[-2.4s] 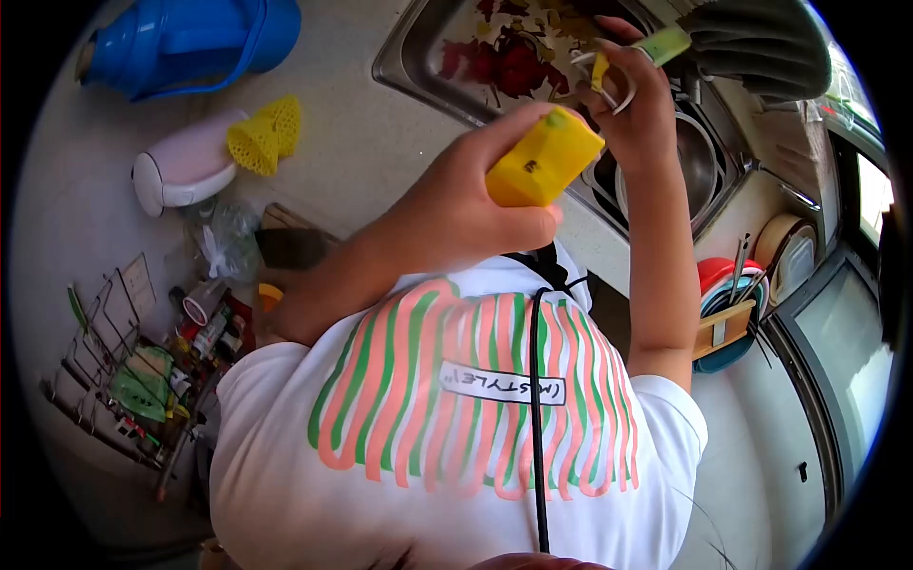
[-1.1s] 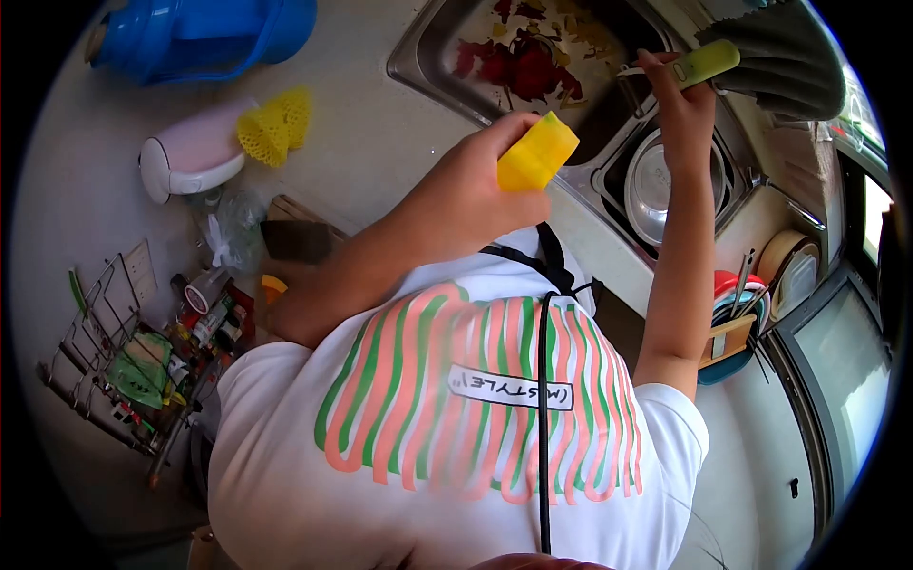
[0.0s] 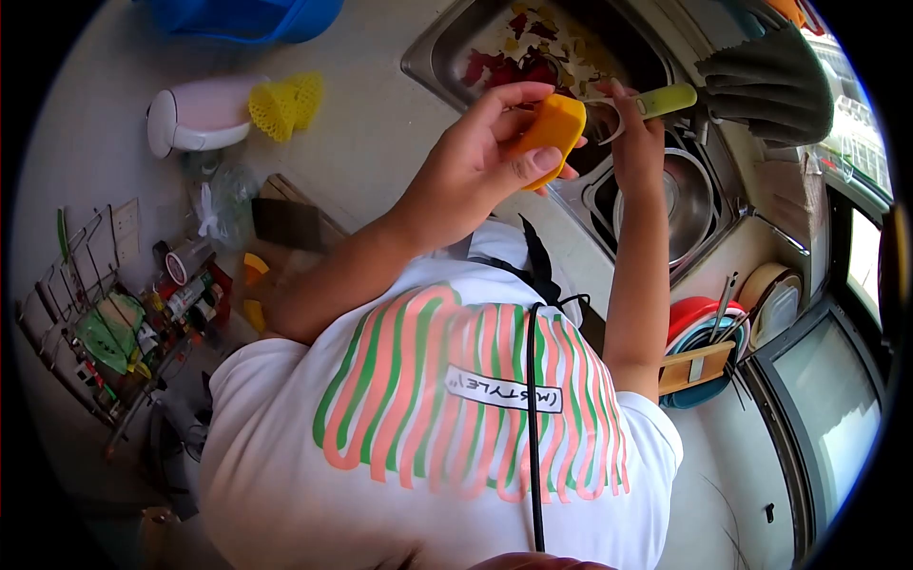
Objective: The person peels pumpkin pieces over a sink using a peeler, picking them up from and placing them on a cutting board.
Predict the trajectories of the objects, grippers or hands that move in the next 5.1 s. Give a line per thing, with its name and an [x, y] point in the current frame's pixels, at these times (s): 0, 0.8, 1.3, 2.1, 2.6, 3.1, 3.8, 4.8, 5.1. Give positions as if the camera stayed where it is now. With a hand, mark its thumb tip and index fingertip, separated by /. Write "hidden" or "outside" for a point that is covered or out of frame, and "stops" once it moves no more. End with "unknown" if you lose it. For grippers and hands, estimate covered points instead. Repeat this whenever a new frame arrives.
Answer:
green-handled vegetable peeler: [642, 107] [402, 157] [322, 219] [296, 280] [267, 340] [551, 200] [645, 119] [648, 86] [595, 90]
peeled oblong pumpkin piece: [549, 140] [299, 260] [276, 299] [280, 295] [283, 292] [283, 292] hidden hidden hidden
blocky pumpkin chunk: hidden [300, 297] [300, 297] [264, 319] [297, 339] [472, 320] [604, 168] [529, 126] [540, 123]
left hand: [555, 157]/[555, 94] [298, 268]/[287, 264] [283, 302]/[264, 304] [264, 336]/[262, 306] [309, 378]/[317, 342] [490, 376]/[493, 324] [628, 219]/[615, 193] [545, 175]/[553, 144] [563, 164]/[556, 146]
right hand: [620, 92]/[609, 82] [398, 179]/[376, 162] [312, 224]/[316, 221] [287, 274]/[292, 283] [259, 342]/[269, 333] [526, 189]/[500, 168] [631, 105]/[614, 96] [621, 78]/[619, 73] [559, 84]/[551, 86]

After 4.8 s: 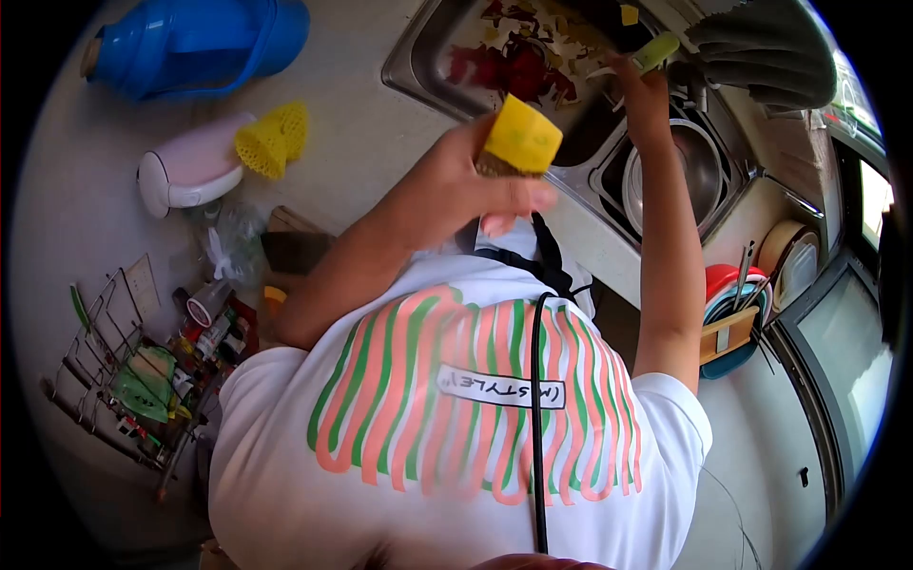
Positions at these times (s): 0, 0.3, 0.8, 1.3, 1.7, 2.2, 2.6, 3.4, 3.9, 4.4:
green-handled vegetable peeler: [639, 61] [584, 90] [632, 48] [579, 77] [633, 59] [567, 65] [630, 70] [632, 103] [604, 96] [642, 70]
blocky pumpkin chunk: [519, 141] [532, 132] [534, 142] [541, 132] [535, 138] [527, 122] [503, 118] [543, 115] [555, 152] [551, 151]
left hand: [543, 196]/[547, 156] [561, 176]/[552, 154] [555, 190]/[559, 166] [565, 171]/[553, 167] [567, 184]/[555, 165] [548, 146]/[544, 146] [533, 168]/[533, 124] [569, 142]/[533, 91] [583, 189]/[580, 159] [581, 193]/[577, 148]
right hand: [609, 58]/[607, 52] [545, 91]/[536, 92] [617, 33]/[602, 26] [546, 75]/[530, 73] [603, 50]/[598, 54] [553, 55]/[533, 48] [611, 61]/[601, 67] [648, 77]/[591, 55] [560, 93]/[563, 94] [605, 59]/[604, 65]

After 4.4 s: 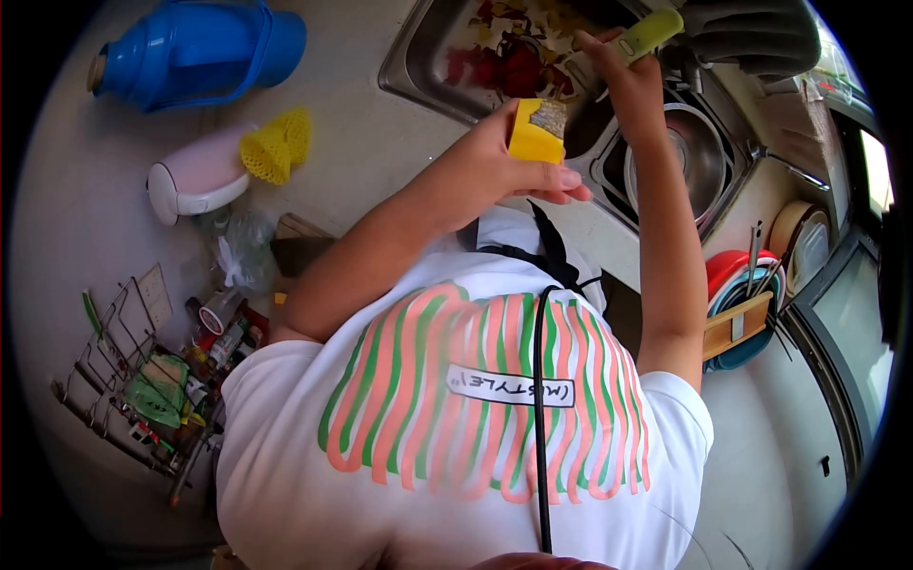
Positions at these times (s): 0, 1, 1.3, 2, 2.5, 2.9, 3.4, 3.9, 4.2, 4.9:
green-handled vegetable peeler: [625, 50] [664, 49] [570, 65] [638, 45] [626, 34] [657, 80] [635, 128] [684, 88] [688, 87] [688, 98]
blocky pumpkin chunk: [538, 133] [489, 138] [516, 122] [546, 156] [564, 84] [475, 55] [475, 55] outside outside outside
left hand: [570, 171]/[564, 129] [522, 180]/[520, 136] [553, 161]/[538, 128] [577, 204]/[570, 174] [556, 163]/[563, 154] [464, 85]/[465, 78] [481, 29]/[483, 9] outside/[521, 1] outside outside
right hand: [587, 42]/[587, 49] [637, 32]/[633, 40] [532, 65]/[529, 68] [604, 42]/[601, 47] [594, 27]/[587, 32] [645, 62]/[633, 54] [622, 113]/[615, 113] [666, 79]/[668, 74] [670, 80]/[672, 81] [670, 92]/[671, 92]

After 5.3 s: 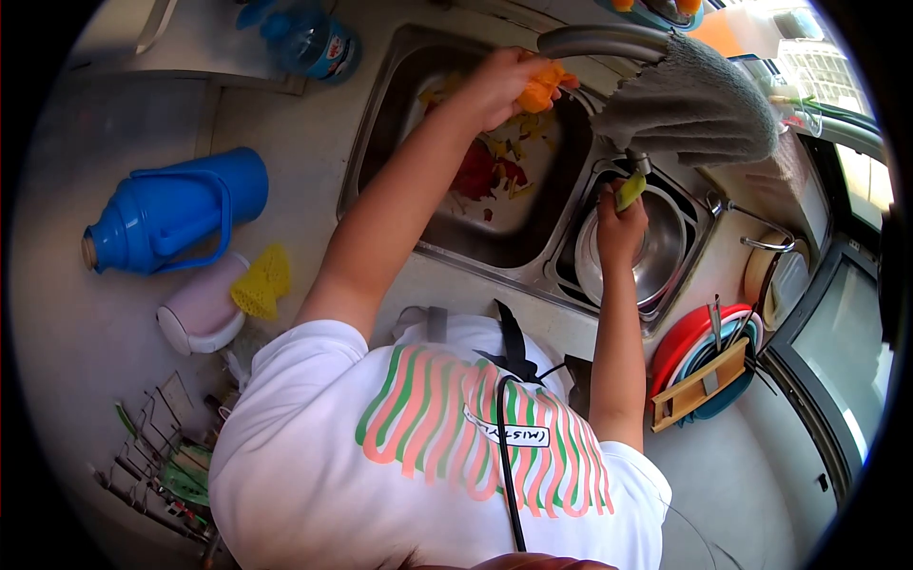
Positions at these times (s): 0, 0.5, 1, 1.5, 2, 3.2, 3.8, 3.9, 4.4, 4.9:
green-handled vegetable peeler: [628, 195] [629, 192] [615, 209] [545, 233] [540, 253] [590, 271] [501, 275] [544, 231] [570, 246] [569, 260]
blocky pumpkin chunk: [541, 87] [536, 77] [525, 155] [461, 350] [430, 388] [410, 375] [441, 368] [451, 369] [409, 402] [454, 377]
left hand: [556, 57]/[556, 67] [558, 74]/[559, 62] [509, 91]/[544, 107] [482, 216]/[504, 187] [466, 238]/[470, 198] [488, 318]/[468, 235] [499, 356]/[485, 282] [497, 380]/[494, 298] [462, 316]/[439, 269] [490, 347]/[487, 288]
right hand: [609, 189]/[613, 188] [609, 184]/[611, 183] [592, 203]/[589, 190] [506, 252]/[501, 229] [496, 267]/[494, 257] [559, 246]/[552, 226] [458, 276]/[463, 259] [490, 236]/[498, 224] [572, 224]/[553, 214] [564, 241]/[546, 225]

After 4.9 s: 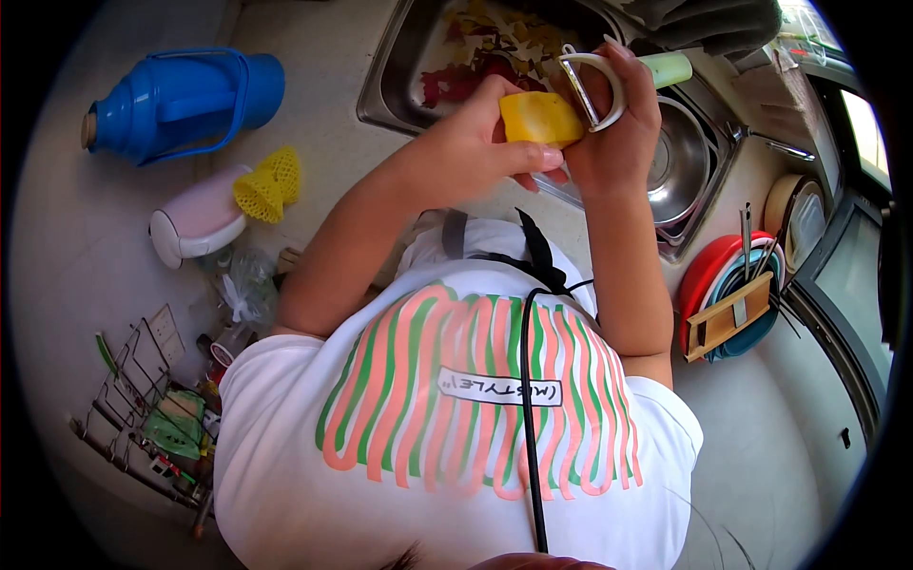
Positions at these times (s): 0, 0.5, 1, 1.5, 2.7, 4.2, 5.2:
green-handled vegetable peeler: [628, 78] [592, 68] [596, 57] [577, 63] [608, 39] [615, 23] [581, 47]
blocky pumpkin chunk: [541, 120] [531, 118] [529, 124] [535, 124] [483, 94] [503, 151] [474, 169]
left hand: [556, 157]/[544, 107] [555, 161]/[556, 129] [556, 162]/[547, 118] [563, 167]/[556, 137] [510, 139]/[499, 82] [525, 193]/[514, 143] [514, 213]/[487, 177]
right hand: [622, 55]/[601, 46] [557, 48]/[552, 50] [567, 40]/[555, 46] [540, 49]/[533, 51] [579, 22]/[573, 29] [577, 33]/[580, 15] [559, 42]/[555, 44]

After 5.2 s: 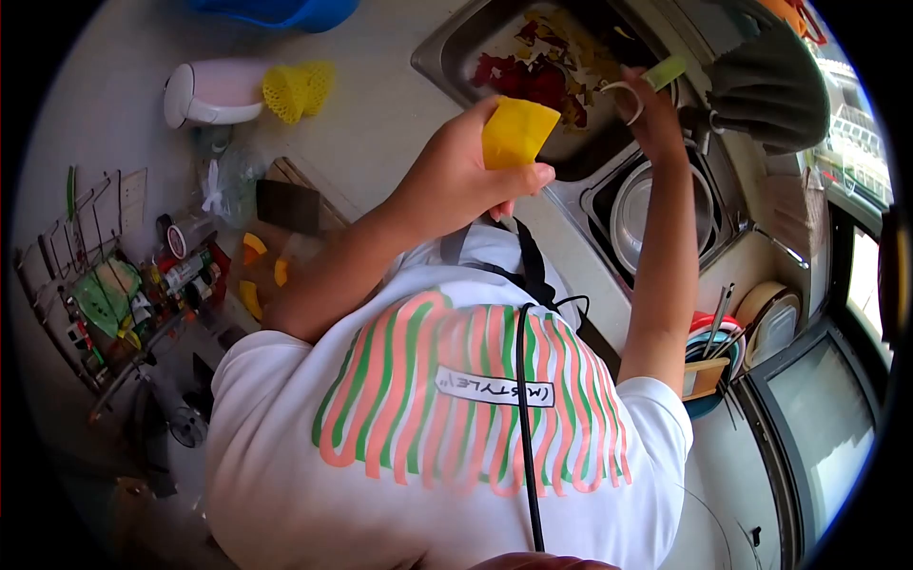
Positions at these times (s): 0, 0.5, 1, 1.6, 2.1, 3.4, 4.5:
green-handled vegetable peeler: [645, 85] [602, 122] [500, 122] [443, 161] [345, 166] [627, 118] [637, 72]
blocky pumpkin chunk: [518, 134] [336, 181] [265, 258] [271, 256] [271, 256] hidden hidden
small triangular pumpkin piece with dark rind: hidden [301, 298] [301, 298] [293, 282] [350, 207] [554, 145] [527, 94]
left hand: [551, 175]/[533, 140] [310, 184]/[321, 186] [256, 270]/[248, 270] [295, 296]/[282, 291] [317, 208]/[310, 203] [569, 199]/[575, 158] [547, 136]/[538, 89]
right hand: [628, 72]/[623, 74] [581, 115]/[579, 112] [480, 126]/[485, 132] [424, 158]/[426, 164] [330, 161]/[327, 166] [584, 104]/[579, 98] [615, 47]/[598, 49]

